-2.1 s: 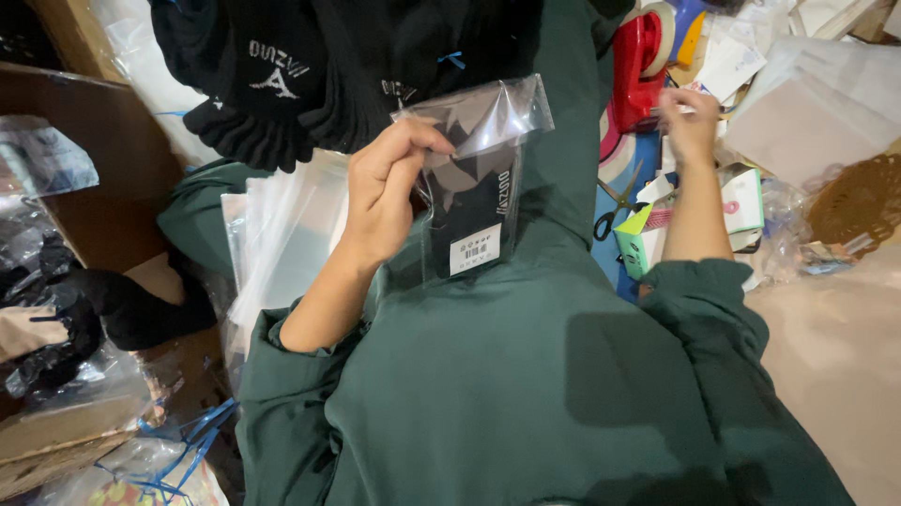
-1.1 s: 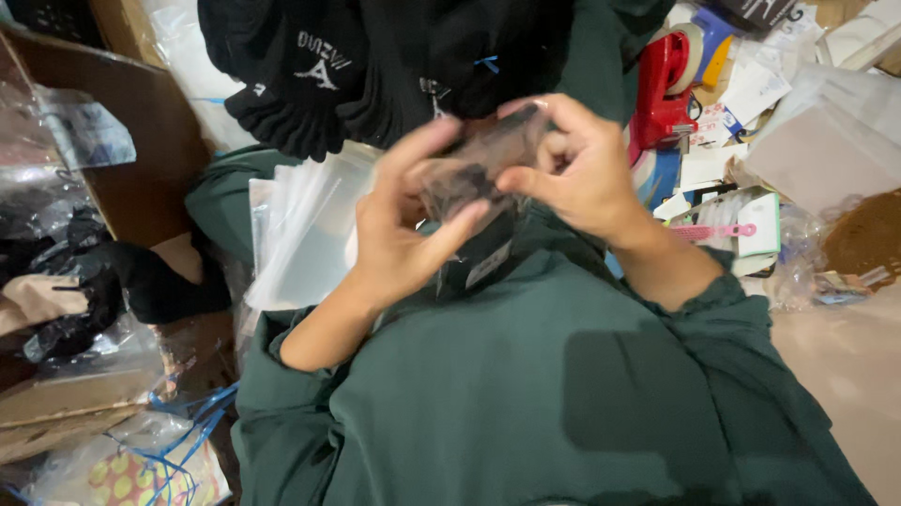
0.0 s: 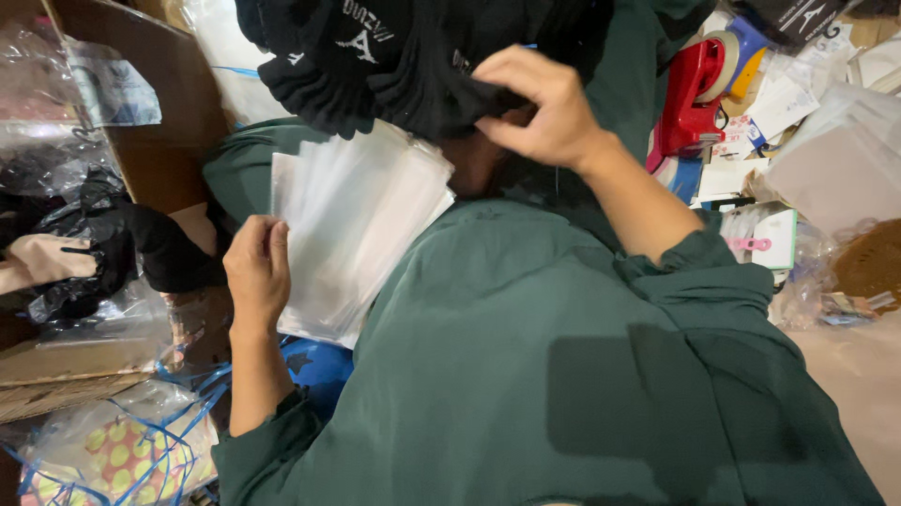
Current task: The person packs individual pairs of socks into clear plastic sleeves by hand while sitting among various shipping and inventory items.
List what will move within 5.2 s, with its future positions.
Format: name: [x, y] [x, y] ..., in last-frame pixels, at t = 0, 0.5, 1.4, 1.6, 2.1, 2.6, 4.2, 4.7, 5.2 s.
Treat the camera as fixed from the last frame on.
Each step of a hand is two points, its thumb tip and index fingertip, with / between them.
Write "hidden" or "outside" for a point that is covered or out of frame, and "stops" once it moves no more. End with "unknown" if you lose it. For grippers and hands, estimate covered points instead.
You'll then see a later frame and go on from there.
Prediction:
pair of black sport socks: [493, 77] [539, 47] [452, 186] [418, 196] [375, 120] [448, 122] [477, 128] [456, 179] [503, 190]
clear plastic sleeve: [338, 232] [225, 152] [307, 86] [359, 71] [330, 55] [358, 66] [490, 181] [458, 194] [498, 202]
left hand: [279, 226]/[280, 233] [282, 242]/[284, 229] [257, 75]/[271, 102] [277, 99]/[344, 31] [268, 84]/[354, 0] [436, 184]/[431, 67] [403, 146]/[456, 146] [458, 119]/[453, 69] [531, 173]/[527, 106]
right hand: [479, 115]/[477, 84] [538, 15]/outside [474, 195]/[456, 167] [464, 221]/[441, 161] [440, 229]/[431, 174] [476, 211]/[466, 178] [510, 222]/[526, 161] [483, 196]/[477, 178] [549, 99]/[558, 86]

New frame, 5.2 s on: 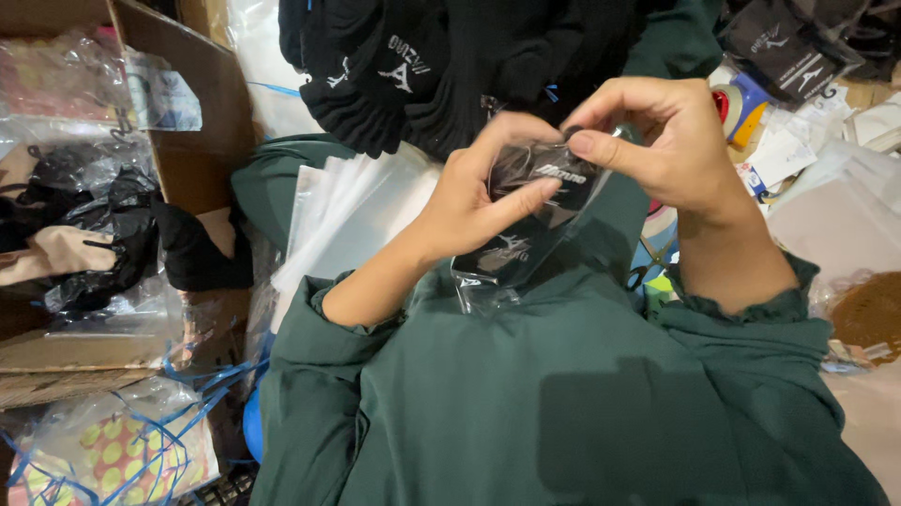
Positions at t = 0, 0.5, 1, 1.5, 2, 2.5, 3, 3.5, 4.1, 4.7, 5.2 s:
pair of black sport socks: [524, 211] [576, 105] [577, 202] [556, 211] [556, 205] [571, 203] [565, 227] [816, 46] stops
clear plastic sleeve: [518, 222] [569, 142] [580, 187] [561, 192] [560, 186] [575, 186] [569, 207] [816, 46] stops
pair of black sport socks: hidden hidden hidden hidden hidden hidden hidden hidden [525, 95] [525, 79] [553, 104]
clear plastic sleeve: hidden hidden hidden hidden hidden hidden hidden hidden [363, 243] [283, 202] [311, 41]
left hand: [554, 195]/[554, 134] [549, 186]/[551, 178] [555, 177]/[586, 158] [507, 147]/[545, 152] [510, 148]/[547, 152] [524, 152]/[562, 155] [565, 203]/[582, 199] [336, 254]/[309, 240] [300, 227]/[299, 249] [228, 191]/[242, 189] [267, 52]/[269, 73]
right hand: [574, 129]/[583, 119] [599, 213]/[575, 213] [658, 151]/[642, 138] [716, 145]/[714, 131] [704, 175]/[716, 171] [705, 199]/[694, 216] [580, 179]/[625, 92] [550, 81]/[580, 100] [518, 134]/[521, 118] [528, 82]/[548, 83] [568, 134]/[620, 69]

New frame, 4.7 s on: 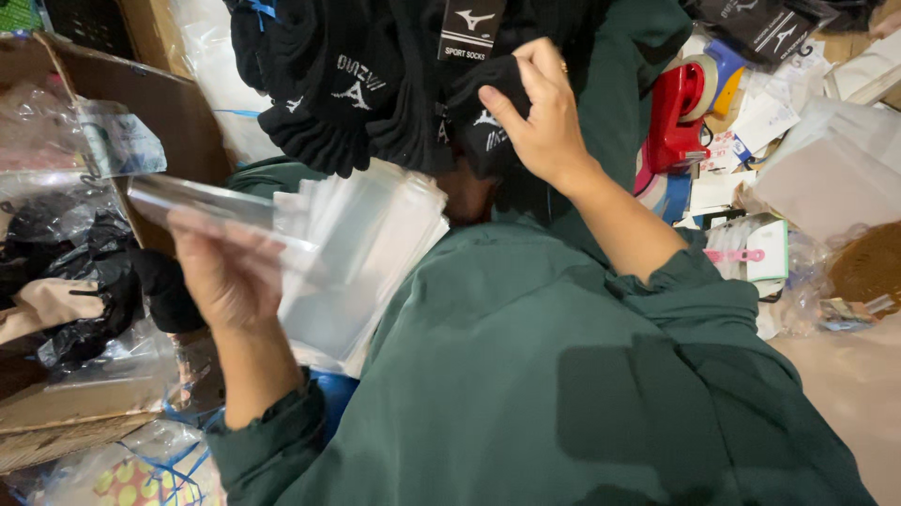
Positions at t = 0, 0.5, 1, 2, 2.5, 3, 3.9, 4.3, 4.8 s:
pair of black sport socks: [483, 84] [511, 111] [459, 203] [412, 90] [474, 81] [537, 166] [513, 208] [525, 201] [615, 164]
clear plastic sleeve: [253, 239] [242, 88] [361, 77] [376, 59] [469, 89] [536, 181] [510, 222] [522, 212] [600, 171]
left hand: [194, 237]/[210, 232] [196, 108]/[207, 124] [446, 205]/[447, 82] [483, 177]/[520, 110] [475, 148]/[463, 105] [404, 107]/[484, 111] [521, 179]/[503, 137] [526, 183]/[507, 139] [548, 244]/[533, 230]
right hand: [486, 87]/[507, 84] [530, 140]/[573, 70] [477, 222]/[468, 167] [485, 199]/[463, 160] [485, 186]/[461, 115] [594, 322]/[608, 329] [525, 114]/[534, 116] [578, 117]/[581, 97] [759, 39]/[764, 38]

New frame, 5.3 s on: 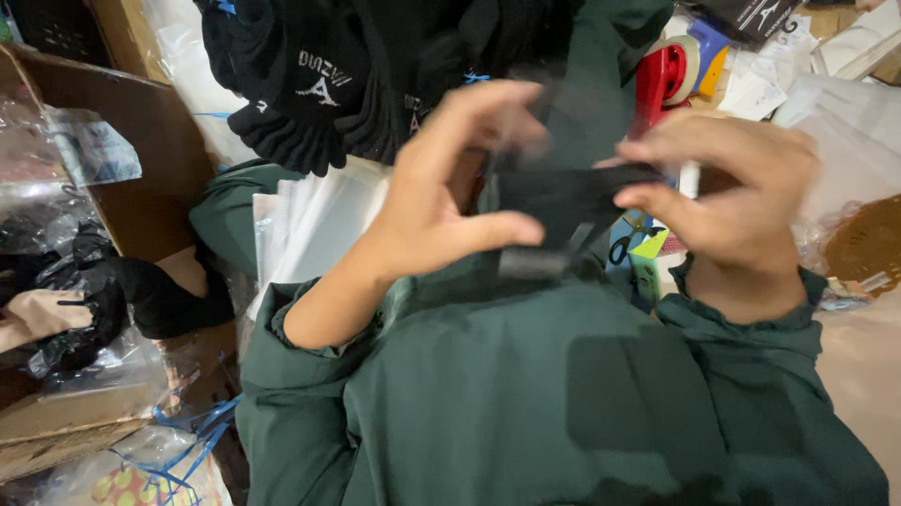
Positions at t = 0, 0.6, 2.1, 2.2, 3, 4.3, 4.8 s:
pair of black sport socks: [556, 211] [511, 197] hidden [706, 14] stops
clear plastic sleeve: [549, 190] [512, 176] hidden [706, 14] stops
pair of black sport socks: hidden hidden hidden hidden [650, 41] [425, 220] [406, 175]
clear plastic sleeve: hidden hidden hidden hidden [324, 264] [286, 118] [314, 86]
left hand: [528, 220]/[523, 114] [450, 136]/[477, 146] [292, 242]/[275, 256] [287, 262]/[260, 270] [298, 280]/[290, 283] [276, 132]/[288, 136] [312, 170]/[374, 85]
right hand: [614, 182]/[617, 151] [676, 124]/[685, 119] outside [562, 32]/[577, 37] [588, 76]/outside [454, 225]/[427, 188] [444, 192]/[436, 193]

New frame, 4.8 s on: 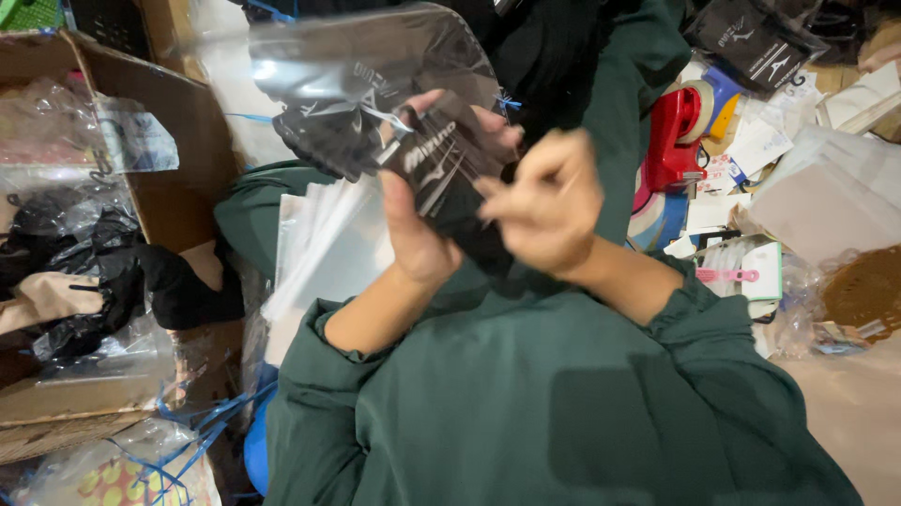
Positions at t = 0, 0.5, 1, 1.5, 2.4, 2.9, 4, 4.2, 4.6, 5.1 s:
pair of black sport socks: [450, 183] [424, 87] [432, 87] [455, 155] [500, 212] [548, 158] [538, 232] [536, 235] [542, 216] [759, 68]
clear plastic sleeve: [380, 91] [403, 79] [431, 94] [458, 175] [492, 229] [553, 190] [536, 214] [536, 218] [539, 205] [759, 68]
left hand: [369, 169]/[433, 96] [458, 160]/[455, 105] [476, 162]/[511, 126] [402, 63]/[423, 66] [526, 225]/[508, 145] [491, 203]/[498, 197] [473, 186]/[504, 182] [488, 183]/[514, 183] [493, 262]/[510, 266] [327, 266]/[303, 258]
right hand: [480, 202]/[474, 202] [472, 193]/[440, 153] [486, 208]/[450, 144] [503, 308]/[497, 306] [546, 131]/[551, 151] [590, 219]/[592, 198] [661, 203]/[660, 206] [643, 184]/[637, 189] [556, 195]/[573, 175] [413, 179]/[450, 129]

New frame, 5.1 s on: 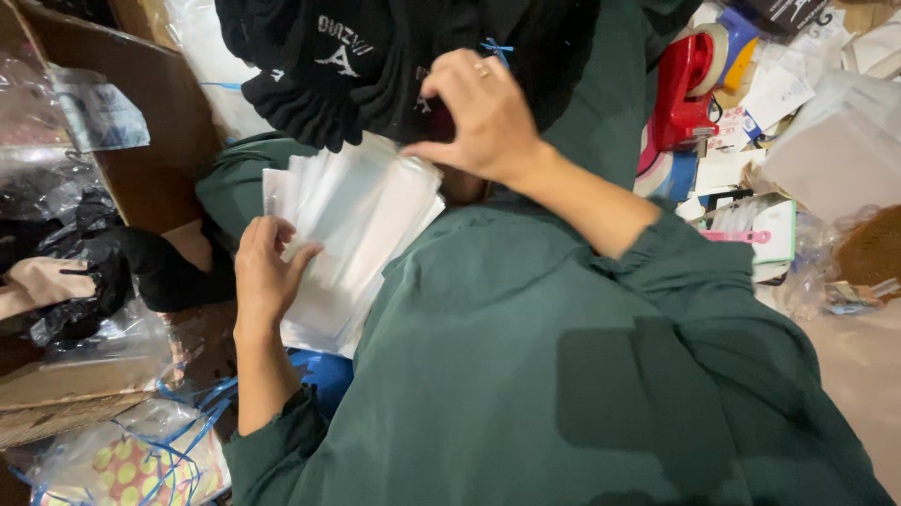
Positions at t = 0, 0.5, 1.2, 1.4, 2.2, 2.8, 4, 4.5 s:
pair of black sport socks: [422, 70] [421, 78] [480, 52] [496, 45] [482, 58] [517, 73] [384, 79] [417, 49]
clear plastic sleeve: hidden [336, 238] [284, 225] [269, 188] [284, 70] [253, 68] [369, 64] [417, 72]
left hand: [316, 246]/[291, 240] [290, 230]/[286, 257] [239, 267]/[244, 262] [232, 215]/[234, 219] [275, 103]/[274, 114] [207, 85]/[213, 94] [336, 130]/[405, 64] [412, 120]/[479, 74]
right hand: [395, 154]/[431, 96] [399, 123]/[400, 73] unknown

